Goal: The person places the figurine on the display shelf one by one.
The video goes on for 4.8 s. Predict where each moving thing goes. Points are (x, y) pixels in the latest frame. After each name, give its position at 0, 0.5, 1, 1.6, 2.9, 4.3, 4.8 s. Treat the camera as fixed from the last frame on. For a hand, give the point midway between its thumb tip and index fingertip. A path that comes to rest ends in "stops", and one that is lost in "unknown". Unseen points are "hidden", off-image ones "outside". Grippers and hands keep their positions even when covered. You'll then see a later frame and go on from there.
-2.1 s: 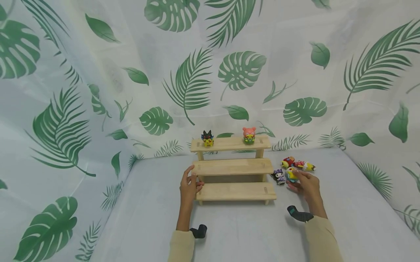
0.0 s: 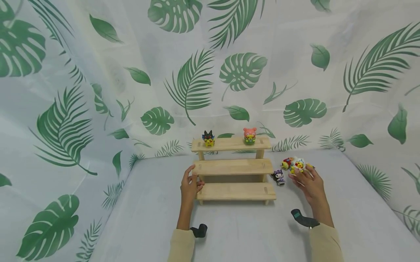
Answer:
white-hooded yellow figurine: (297, 167) (295, 163) (285, 160) (271, 156) (232, 159) (212, 162) (211, 160)
right hand: (305, 165) (299, 163) (291, 161) (276, 158) (240, 162) (221, 164) (219, 162)

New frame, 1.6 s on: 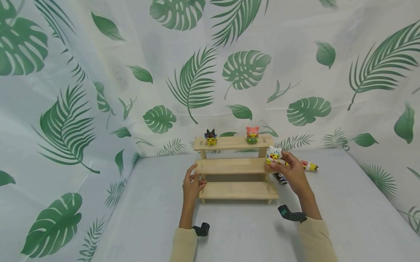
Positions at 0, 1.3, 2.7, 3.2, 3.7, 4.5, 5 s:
white-hooded yellow figurine: (274, 155) (235, 158) (215, 161) stops
right hand: (279, 158) (243, 161) (223, 163) (221, 161) stops

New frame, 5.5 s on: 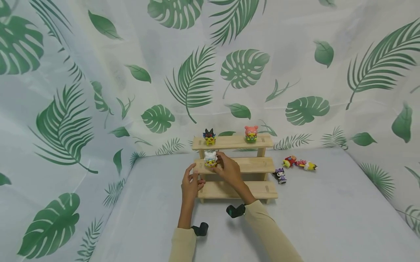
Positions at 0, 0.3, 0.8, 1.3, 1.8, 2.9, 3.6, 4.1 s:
right hand: (220, 160) (220, 161) (219, 161) (219, 161) (225, 162) (309, 170) (318, 165) (317, 164)

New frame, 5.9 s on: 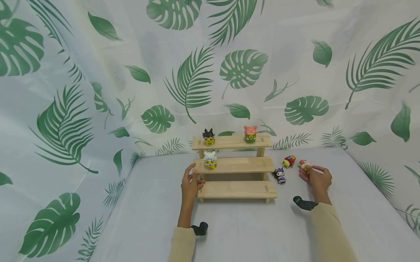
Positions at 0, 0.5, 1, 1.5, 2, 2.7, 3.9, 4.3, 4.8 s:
pink bear ice-cream figurine: (305, 167) (310, 165) (312, 167) (308, 163) (297, 155) (270, 153) (253, 157) stops
right hand: (316, 165) (317, 165) (319, 165) (313, 161) (303, 156) (277, 153) (260, 158) stops

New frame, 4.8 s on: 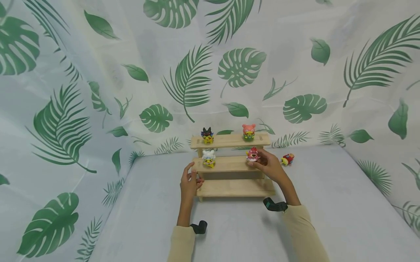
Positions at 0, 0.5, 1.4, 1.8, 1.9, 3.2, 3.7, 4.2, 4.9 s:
right hand: (257, 158) (256, 158) (259, 155) (261, 155) (261, 155) (295, 170) (285, 168) (288, 169) (286, 172)

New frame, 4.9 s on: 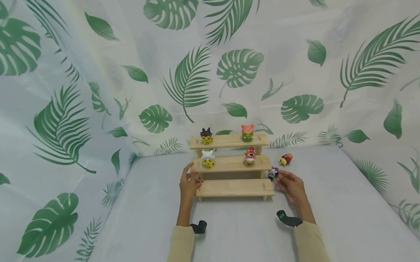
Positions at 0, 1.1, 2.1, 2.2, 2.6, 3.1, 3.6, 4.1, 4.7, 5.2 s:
black and purple Kuromi figurine: (274, 174) (276, 171) (284, 171) (285, 171) (276, 175) (259, 181) (231, 185) (216, 185) (210, 186) (210, 186)
right hand: (284, 172) (282, 172) (287, 171) (287, 172) (278, 174) (263, 180) (237, 184) (221, 184) (216, 185) (216, 185)

